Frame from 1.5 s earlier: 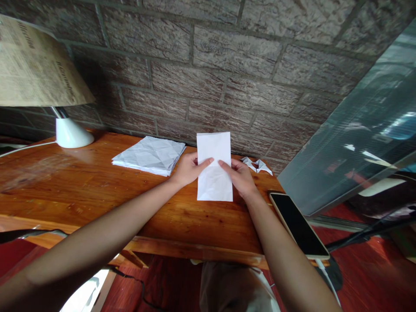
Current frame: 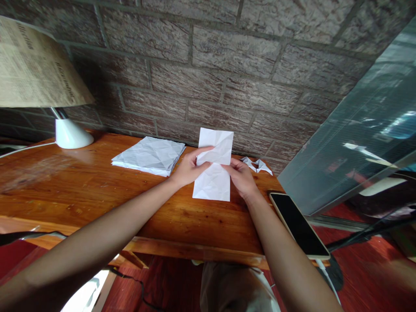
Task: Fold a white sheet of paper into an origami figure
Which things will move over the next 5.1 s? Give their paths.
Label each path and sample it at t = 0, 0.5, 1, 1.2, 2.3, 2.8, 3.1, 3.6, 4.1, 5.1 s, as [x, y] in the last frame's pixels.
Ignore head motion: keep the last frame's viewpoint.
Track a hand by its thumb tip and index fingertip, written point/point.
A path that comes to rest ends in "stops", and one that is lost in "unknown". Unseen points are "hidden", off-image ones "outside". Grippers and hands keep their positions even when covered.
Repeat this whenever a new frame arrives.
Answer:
folded white sheet of paper: [213, 165] [213, 165] [211, 167] [210, 165] [210, 168] [215, 168] [213, 171] [217, 171] [217, 173] [219, 178]
left hand: [211, 163]/[214, 148] [216, 164]/[216, 149] [213, 157]/[213, 162] [212, 156]/[212, 161] [211, 156]/[210, 155] [215, 164]/[213, 154] [215, 165]/[213, 154] [217, 165]/[212, 150] [217, 159]/[217, 164] [220, 170]/[218, 170]
right hand: [219, 163]/[217, 160] [220, 162]/[216, 161] [217, 167]/[215, 164] [220, 162]/[218, 162] [219, 160]/[219, 159] [222, 158]/[220, 157] [218, 162]/[216, 160] [219, 161]/[219, 158] [224, 155]/[218, 161] [227, 155]/[226, 152]

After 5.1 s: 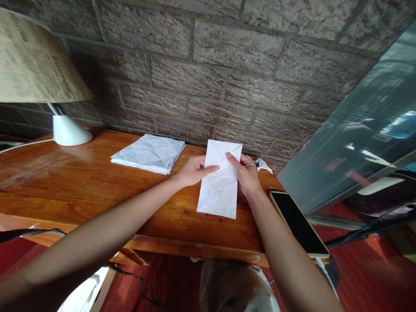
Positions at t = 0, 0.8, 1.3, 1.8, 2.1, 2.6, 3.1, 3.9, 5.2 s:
folded white sheet of paper: [220, 177] [216, 171] [213, 165] stops
left hand: [221, 168]/[219, 168] [218, 161]/[216, 164] [214, 154]/[212, 156] [213, 153]/[213, 156] [212, 152]/[212, 155] [212, 152]/[210, 151] [204, 143]/[206, 153] [210, 148]/[208, 146] [212, 153]/[211, 149]
right hand: [228, 153]/[227, 151] [229, 153]/[237, 148] [224, 156]/[229, 154] [224, 156]/[228, 155] [224, 156]/[226, 155] [225, 155]/[224, 156] [224, 158]/[223, 154] [226, 154]/[223, 157] [224, 165]/[221, 157]

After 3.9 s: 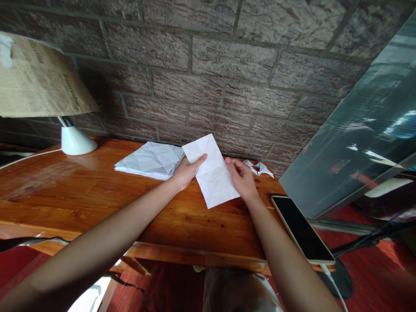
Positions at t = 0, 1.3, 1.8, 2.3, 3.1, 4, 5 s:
folded white sheet of paper: [210, 171] [210, 170] [216, 178] [217, 177] [221, 172] stops
left hand: [209, 154]/[208, 152] [212, 158]/[210, 154] [214, 172]/[214, 164] [217, 170]/[217, 169] [217, 167]/[219, 160] stops
right hand: [225, 159]/[222, 163] [224, 170]/[221, 163] [229, 170]/[221, 167] [232, 162]/[226, 160] [222, 163]/[220, 164] [219, 166]/[221, 165] [218, 167]/[221, 164]

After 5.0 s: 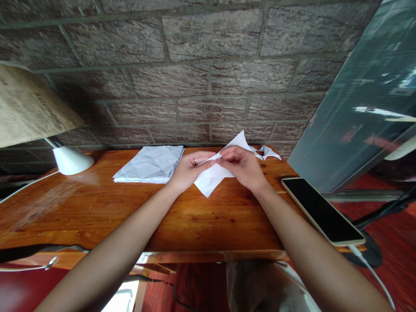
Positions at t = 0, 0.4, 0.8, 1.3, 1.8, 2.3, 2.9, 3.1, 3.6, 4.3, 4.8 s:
folded white sheet of paper: [219, 166] [218, 166] [218, 167] [218, 166] [218, 166] [215, 143] [219, 148] [220, 148] [218, 146] [219, 147] [218, 150]
left hand: [217, 163]/[216, 155] [217, 162]/[216, 155] [217, 161]/[215, 154] [216, 163]/[213, 153] [216, 162]/[213, 152] [199, 146]/[193, 139] [205, 149]/[202, 147] [205, 150]/[202, 146] [204, 149]/[202, 144] [205, 148]/[203, 145] [206, 149]/[205, 146]

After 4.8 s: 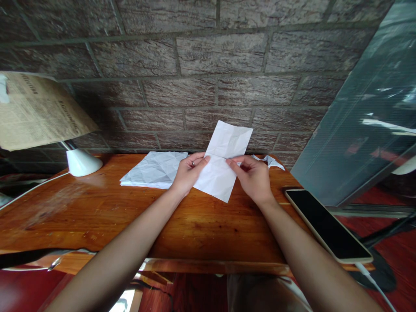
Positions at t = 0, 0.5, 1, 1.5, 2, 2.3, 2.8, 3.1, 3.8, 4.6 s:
left hand: [211, 158]/[211, 155] [211, 157]/[211, 159] [208, 154]/[208, 159] [207, 154]/[207, 159] [206, 153]/[207, 158] [206, 153]/[207, 158] [209, 156]/[208, 167] stops
right hand: [228, 160]/[228, 163] [226, 161]/[227, 163] [226, 160]/[228, 157] [228, 159]/[230, 158] [229, 157]/[232, 152] [231, 156]/[232, 154] [228, 159]/[229, 153] [223, 165]/[221, 158] [228, 159]/[223, 161] [221, 167]/[218, 164]

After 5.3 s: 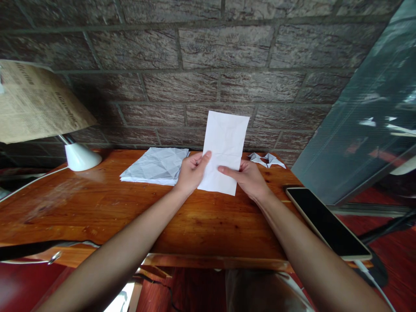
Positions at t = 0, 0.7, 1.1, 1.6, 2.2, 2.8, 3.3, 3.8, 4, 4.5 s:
folded white sheet of paper: [223, 153] [224, 153] [227, 153] [232, 148] [235, 149] [234, 149] [238, 146] [242, 143] [243, 144] [232, 152]
left hand: [212, 153]/[211, 166] [213, 153]/[210, 167] [215, 154]/[216, 163] [218, 156]/[219, 156] [227, 168]/[224, 161] [229, 170]/[227, 162] [227, 174]/[228, 164] [226, 176]/[230, 161] [224, 173]/[228, 158] [217, 158]/[218, 166]
right hand: [219, 168]/[217, 161] [218, 171]/[216, 160] [219, 170]/[218, 160] [223, 165]/[223, 157] [226, 163]/[226, 156] [227, 163]/[227, 157] [231, 160]/[232, 153] [234, 157]/[236, 151] [234, 157]/[236, 151] [225, 166]/[223, 157]

